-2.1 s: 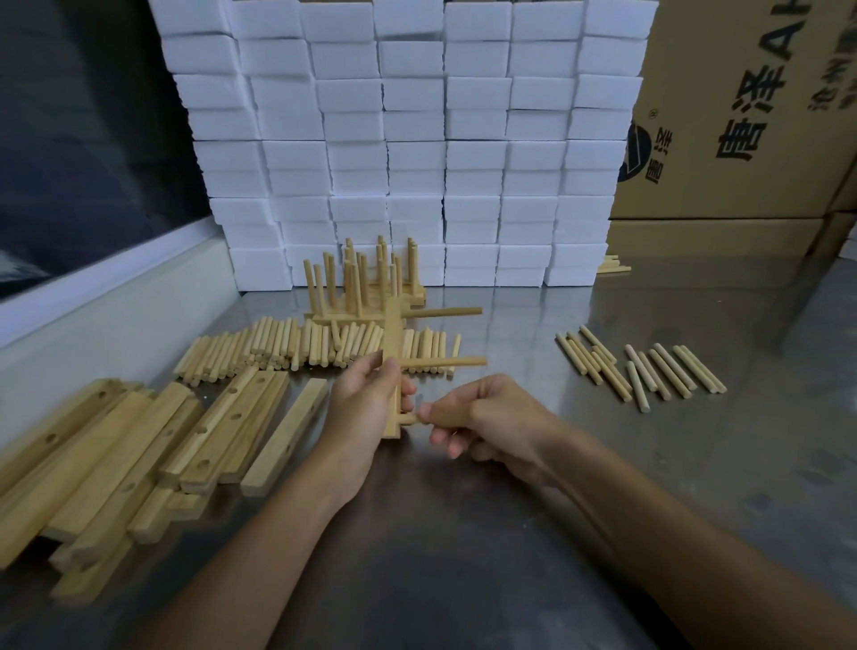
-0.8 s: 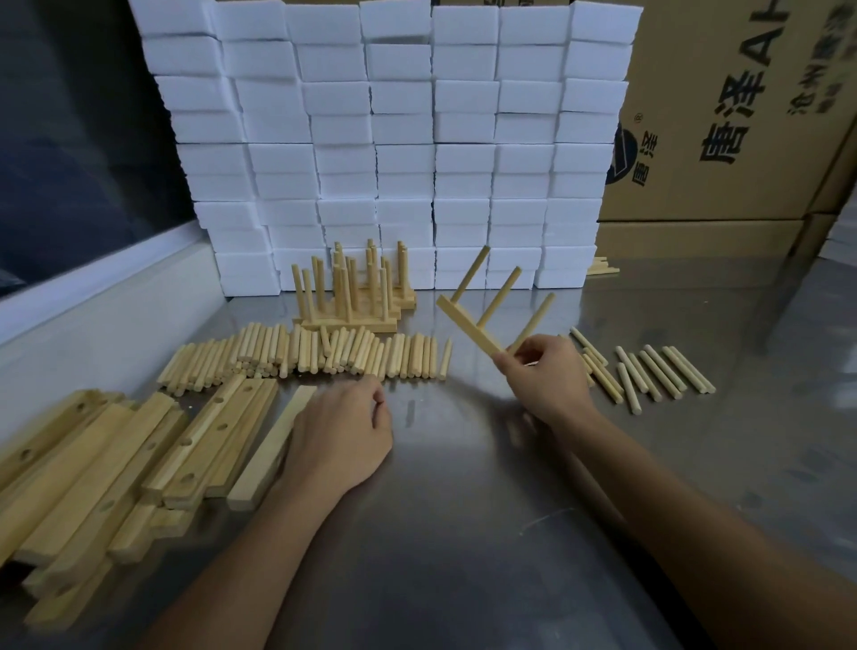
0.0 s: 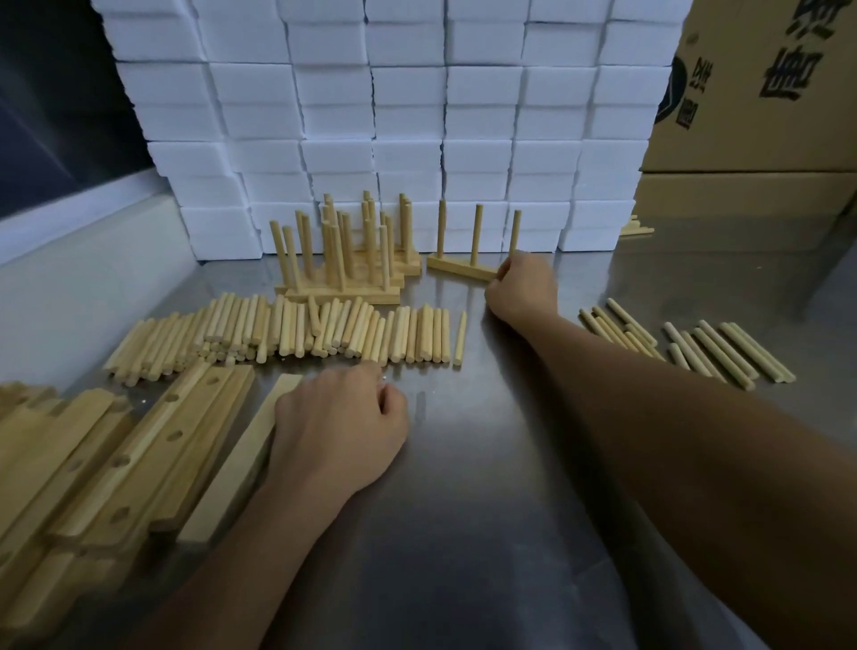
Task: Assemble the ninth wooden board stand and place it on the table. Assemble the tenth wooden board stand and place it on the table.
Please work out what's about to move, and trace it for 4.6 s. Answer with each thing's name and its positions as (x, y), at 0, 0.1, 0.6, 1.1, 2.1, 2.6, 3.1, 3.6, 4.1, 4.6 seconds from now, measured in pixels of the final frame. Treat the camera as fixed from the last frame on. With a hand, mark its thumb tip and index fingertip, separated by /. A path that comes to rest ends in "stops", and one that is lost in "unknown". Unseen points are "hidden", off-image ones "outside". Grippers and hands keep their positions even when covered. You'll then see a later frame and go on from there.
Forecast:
wooden base bar with holes: (241, 458) (241, 458) (241, 458) (241, 458) (241, 458) (241, 458) (263, 461) (345, 379) (353, 387) (363, 355)
wooden dowel: (461, 339) (461, 339) (461, 339) (461, 339) (461, 339) (461, 339) (461, 339) (461, 339) (468, 337) (490, 363)
left hand: (382, 377)/(363, 406) (381, 376)/(363, 406) (382, 372)/(364, 401) (383, 371)/(367, 403) (379, 376)/(362, 406) (378, 376)/(354, 382) (373, 384)/(361, 364) (369, 355)/(357, 337) (390, 371)/(375, 346) (376, 340)/(382, 327)
right hand: (502, 283)/(503, 275) (500, 283)/(504, 272) (474, 273)/(481, 274) (466, 269)/(479, 256) (491, 293)/(496, 305) (495, 355)/(499, 360) (494, 358)/(498, 353) (493, 357)/(498, 353) (445, 367)/(453, 364) (500, 365)/(504, 360)

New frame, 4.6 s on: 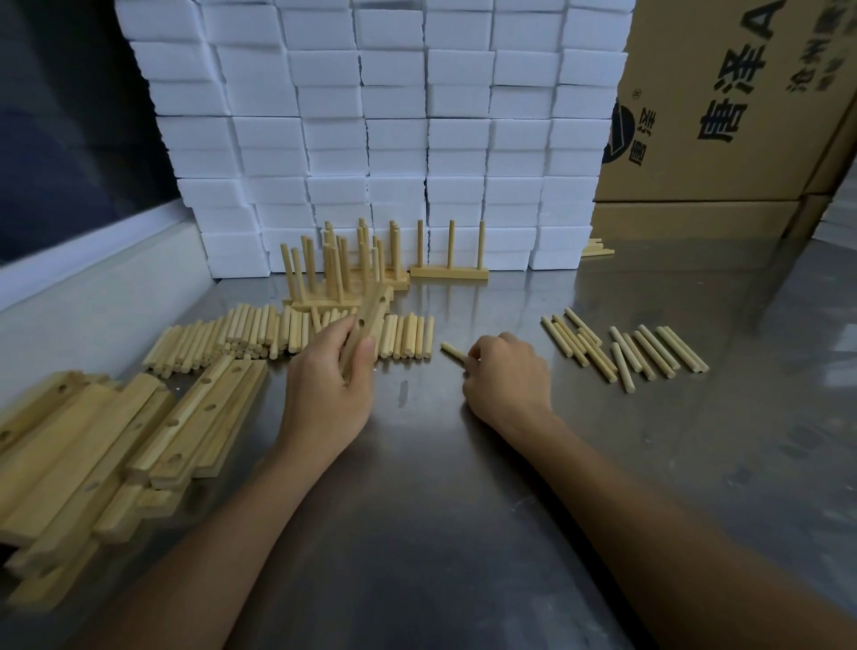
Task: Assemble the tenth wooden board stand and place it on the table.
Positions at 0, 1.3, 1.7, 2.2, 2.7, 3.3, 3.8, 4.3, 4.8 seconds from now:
wooden base bar with holes: (358, 342) (358, 362) (366, 354) (371, 365) (388, 367) (390, 375) (388, 375) (393, 392) (379, 381)
wooden dowel: (462, 358) hidden (552, 342) stops
wooden dowel: (428, 336) (466, 331) (467, 346) (438, 337) (448, 341) (448, 347) (449, 347) (438, 329) (403, 295)
left hand: (367, 334)/(372, 325) (353, 347)/(370, 354) (385, 340)/(387, 355) (394, 353)/(391, 366) (405, 362)/(398, 364) (406, 369)/(398, 370) (411, 365)/(404, 373) (408, 374)/(408, 399) (381, 345)/(401, 359)
right hand: (470, 360)/(474, 356) (460, 325)/(456, 327) (436, 331)/(448, 338) (430, 337)/(428, 329) (441, 335)/(440, 339) (437, 339)/(434, 348) (440, 345)/(439, 339) (427, 338)/(424, 337) (410, 354)/(401, 334)

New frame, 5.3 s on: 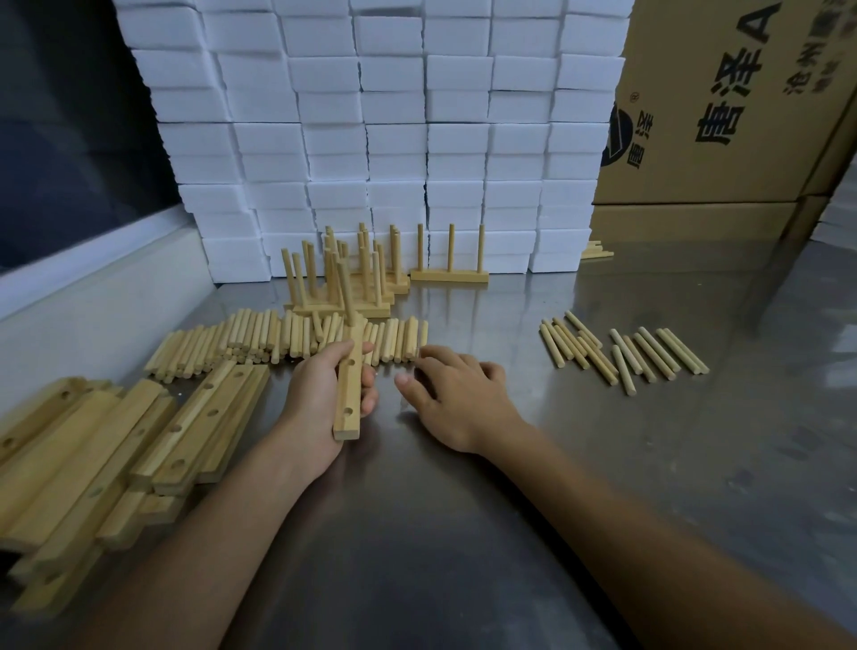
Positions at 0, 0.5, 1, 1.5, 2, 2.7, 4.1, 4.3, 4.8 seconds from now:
wooden base bar with holes: (351, 377) (350, 376) (350, 376) (349, 378) (346, 374) (345, 374) (374, 386) stops
wooden dowel: (345, 292) (342, 292) (341, 292) (341, 290) (328, 289) (317, 292) (401, 291) (397, 288) (390, 291)
wooden dowel: (424, 339) (452, 345) (460, 359) (455, 353) (457, 335) (450, 350) (383, 339) hidden hidden
left hand: (352, 339)/(376, 349) (351, 339)/(375, 349) (350, 341)/(375, 350) (349, 337)/(374, 343) (343, 336)/(366, 337) (344, 337)/(363, 336) (375, 352)/(392, 354) (374, 357)/(386, 357) (384, 362)/(385, 364)
right hand: (399, 371)/(410, 368) (408, 368)/(422, 369) (470, 373)/(466, 360) (426, 337)/(454, 370) (444, 329)/(450, 332) (417, 342)/(453, 358) (390, 344)/(387, 354) (378, 340)/(382, 350) (366, 349)/(377, 342)

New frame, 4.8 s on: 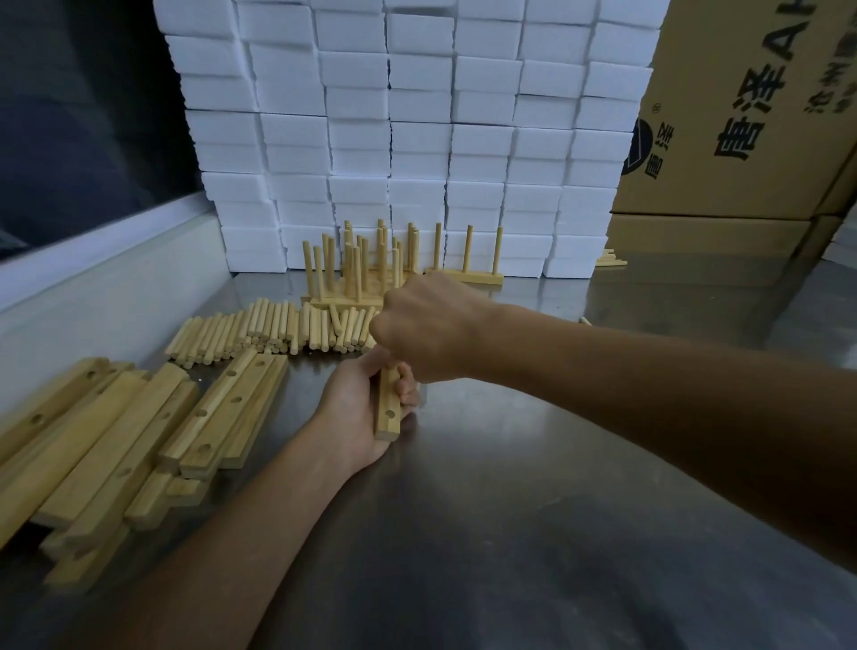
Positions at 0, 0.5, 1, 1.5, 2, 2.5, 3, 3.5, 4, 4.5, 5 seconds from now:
wooden dowel: (415, 288) (408, 291) (402, 294) (396, 295) (400, 293) (400, 295) (402, 297) (402, 297) (402, 296) (388, 292) (388, 292)
wooden dowel: (452, 339) (452, 339) (452, 339) (440, 345) (473, 349) (498, 353) (528, 357) (564, 363) stops
wooden dowel: (441, 339) (441, 339) (441, 339) (441, 339) (441, 339) (472, 346) (484, 339) (479, 351) (476, 344) (467, 333) (450, 338)
left hand: (405, 358)/(408, 360) (403, 359)/(406, 359) (390, 343)/(410, 351) stops
right hand: (390, 344)/(403, 338) (381, 343)/(396, 323) (410, 288)/(437, 313) (437, 328)/(442, 329) (471, 347)/(482, 347) (453, 334)/(468, 357) (468, 326)/(469, 331) (460, 337)/(460, 332) (461, 332)/(470, 325) (469, 335)/(464, 332) (471, 318)/(446, 327)

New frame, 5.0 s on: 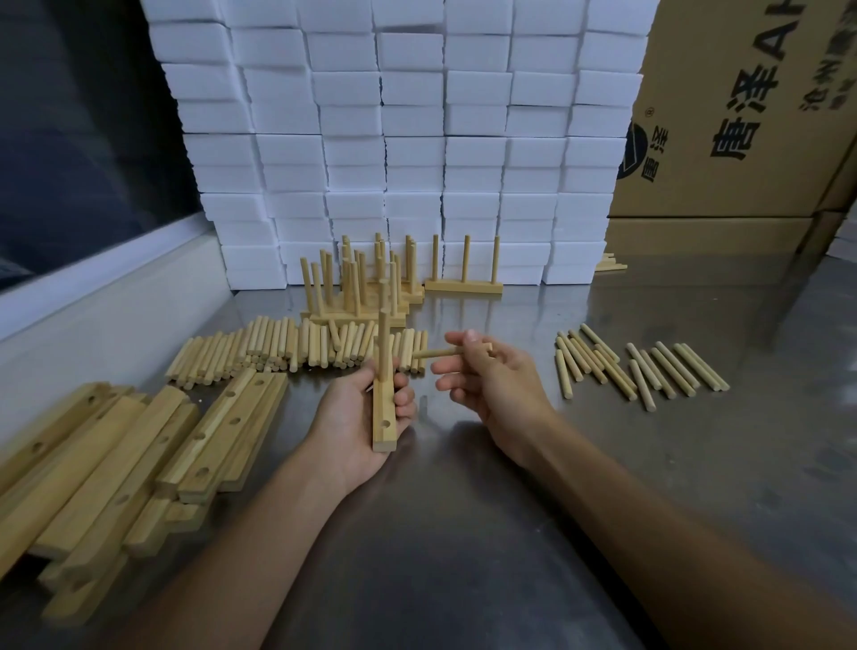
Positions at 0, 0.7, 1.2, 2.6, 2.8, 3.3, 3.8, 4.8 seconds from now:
wooden base bar with holes: (384, 391) (384, 392) (384, 392) (382, 393) (382, 393) (381, 393) (380, 396) (390, 374)
wooden dowel: (384, 307) (387, 307) (385, 306) (384, 307) (386, 308) (380, 308) (377, 308) (336, 321)
wooden dowel: (449, 351) (461, 315) (409, 391) (384, 387) (386, 387) (378, 386) (377, 390) (433, 344)
left hand: (385, 360)/(408, 360) (385, 359)/(409, 360) (381, 358)/(413, 361) (388, 370)/(417, 374) (386, 372)/(410, 378) (389, 367)/(410, 372) (392, 359)/(401, 379) (378, 358)/(393, 352)
right hand: (468, 331)/(443, 340) (454, 344)/(451, 340) (398, 390)/(394, 404) (369, 409)/(386, 411) (363, 404)/(400, 413) (360, 407)/(382, 414) (351, 430)/(378, 412) (418, 376)/(431, 371)

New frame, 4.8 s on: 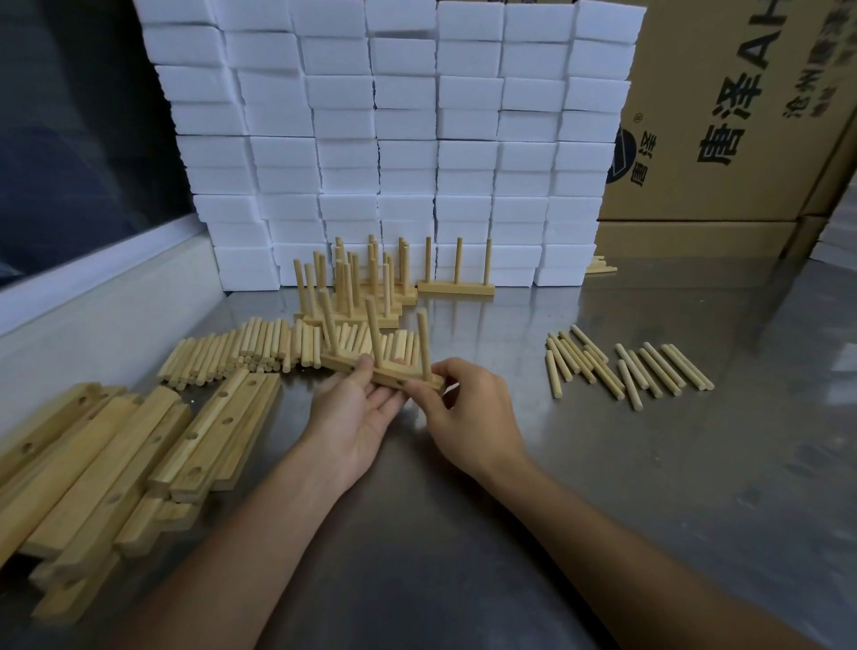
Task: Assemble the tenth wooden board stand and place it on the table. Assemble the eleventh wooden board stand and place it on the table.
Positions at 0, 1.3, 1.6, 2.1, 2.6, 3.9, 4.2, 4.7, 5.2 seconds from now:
wooden base bar with holes: (382, 374) (468, 348) (469, 346) (459, 310) (454, 293) stops
wooden dowel: (328, 322) (446, 299) (448, 298) (435, 277) (427, 264) stops
wooden dowel: (374, 331) (472, 313) (473, 313) (463, 283) (457, 266) stops
wooden dowel: (424, 344) (504, 328) (506, 327) (497, 289) (490, 264) stops
wooden base bar with holes: (198, 428) (198, 428) (198, 428) (198, 428) (198, 428) (198, 428) (221, 426) (257, 425) (337, 370)
wooden base bar with holes: (218, 433) (218, 433) (218, 433) (218, 433) (218, 433) hidden hidden (264, 438) (299, 461)
left hand: (370, 358)/(385, 353) (382, 368)/(392, 375) (381, 367)/(393, 375) (381, 368)/(390, 376) (379, 369)/(392, 373) (309, 365)/(283, 348) (276, 387)/(233, 359) (281, 371)/(281, 376) (353, 331)/(352, 294)
right hand: (409, 376)/(423, 371) (454, 355)/(472, 350) (443, 356)/(476, 360) (442, 323)/(466, 319) (444, 299)/(472, 289) (456, 382)/(460, 381) stops

